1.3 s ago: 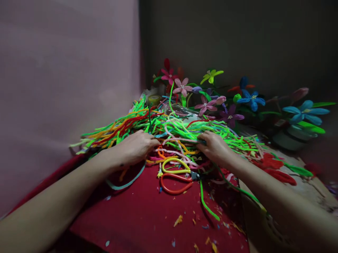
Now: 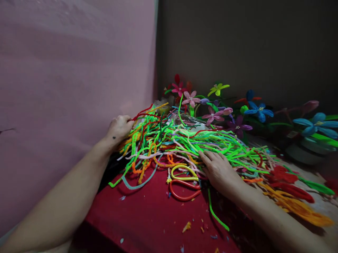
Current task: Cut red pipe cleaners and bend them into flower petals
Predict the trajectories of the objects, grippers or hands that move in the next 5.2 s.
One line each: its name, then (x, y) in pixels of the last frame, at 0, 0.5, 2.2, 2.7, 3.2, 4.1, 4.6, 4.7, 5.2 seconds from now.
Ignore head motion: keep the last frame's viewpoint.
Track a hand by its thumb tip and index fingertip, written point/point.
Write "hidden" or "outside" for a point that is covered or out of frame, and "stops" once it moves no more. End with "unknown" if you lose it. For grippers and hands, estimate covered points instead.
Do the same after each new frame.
red pipe cleaner: hidden hidden (262, 167) (265, 169) (298, 171) (245, 166) (290, 205) (289, 210) (290, 207)
red and yellow handled scissors: (191, 182) (191, 182) (191, 182) (191, 182) (191, 182) (191, 182) (197, 183) (196, 183) (199, 178)
bunch of multicolored pipe cleaners: (137, 131) (138, 132) hidden hidden (141, 138) stops
right hand: (207, 165)/(198, 153) (206, 166)/(199, 152) (279, 179)/(281, 171) (275, 180)/(274, 170) (300, 168)/(306, 165) (278, 161)/(283, 161) (270, 186)/(257, 186) (263, 188)/(255, 190) (270, 184)/(270, 188)

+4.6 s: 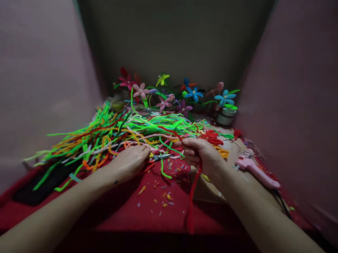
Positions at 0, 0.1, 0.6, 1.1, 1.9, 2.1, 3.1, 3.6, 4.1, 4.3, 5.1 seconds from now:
red pipe cleaner: (193, 149) (193, 152) (197, 151) (195, 156) (193, 159) (192, 159) (192, 162) (188, 162) (188, 181) (186, 182) (170, 159)
red and yellow handled scissors: (150, 160) (150, 161) (148, 154) (159, 151) (159, 155) (158, 156) (155, 150) (143, 167) stops
right hand: (184, 142)/(178, 145) (181, 144)/(178, 148) (188, 141)/(188, 144) (184, 144)/(181, 145) (182, 148)/(182, 152) (181, 149)/(181, 152) (179, 148)/(178, 151) (176, 146)/(176, 149) (167, 155)/(172, 159) (166, 153)/(167, 157) (166, 157)/(162, 161)

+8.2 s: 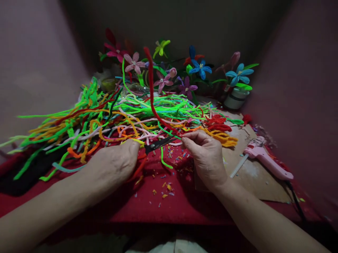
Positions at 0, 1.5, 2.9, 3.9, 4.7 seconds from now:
red pipe cleaner: (154, 111) (148, 118) (138, 130) (142, 128) (147, 116)
red and yellow handled scissors: (144, 151) (148, 155) (143, 154) hidden (144, 129)
left hand: (130, 155)/(134, 162) (136, 161)/(138, 165) (127, 159)/(134, 164) unknown
right hand: (182, 138)/(182, 138) (182, 143)/(178, 144) (183, 145)/(177, 146) (184, 144)/(178, 145) (164, 156)/(162, 158)

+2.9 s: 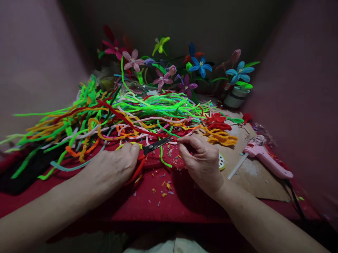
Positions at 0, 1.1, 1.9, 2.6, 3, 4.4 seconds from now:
red pipe cleaner: (137, 129) (141, 127) (146, 114) (138, 115) (155, 111) (155, 115)
red and yellow handled scissors: (142, 153) hidden (146, 126) (146, 128) (154, 143) (155, 148)
right hand: (183, 144)/(177, 145) (183, 142)/(177, 144) (163, 155)/(161, 157) (176, 139)/(178, 142) (185, 133)/(186, 136) (183, 138)/(184, 139)

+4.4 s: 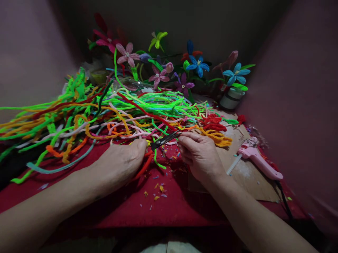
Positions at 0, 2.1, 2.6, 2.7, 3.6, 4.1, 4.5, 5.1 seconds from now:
red pipe cleaner: (148, 115) (161, 115) (157, 115) (152, 110) (139, 104) (156, 127) (157, 143) (152, 138)
red and yellow handled scissors: (149, 149) hidden (141, 136) (136, 138) (109, 148) stops
right hand: (178, 139)/(179, 141) (175, 143)/(179, 150) (173, 138)/(173, 140) (177, 135)/(176, 137) (163, 148)/(162, 153) (162, 145)/(155, 154) (158, 154)/(154, 162) (160, 155)/(156, 164)

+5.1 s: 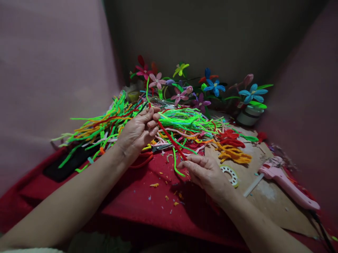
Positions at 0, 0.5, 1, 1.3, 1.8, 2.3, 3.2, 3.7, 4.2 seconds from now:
red pipe cleaner: (177, 147) (180, 145) (185, 142) (181, 140) (190, 147) (190, 148) (187, 142) (184, 139) (186, 143)
left hand: (154, 110)/(158, 109) (148, 103)/(153, 102) (186, 137)/(185, 138) (189, 143)/(189, 142) (194, 147)/(189, 145) (200, 155)/(196, 156) (198, 153)/(195, 152) (196, 152)/(192, 141) (196, 156)/(196, 150)
right hand: (183, 162)/(178, 170) (187, 157)/(184, 165) (196, 147)/(193, 155) (194, 147)/(189, 142) (197, 145)/(194, 150) (191, 147)/(187, 158) (192, 156)/(182, 172) (194, 153)/(185, 163) (194, 156)/(184, 167)

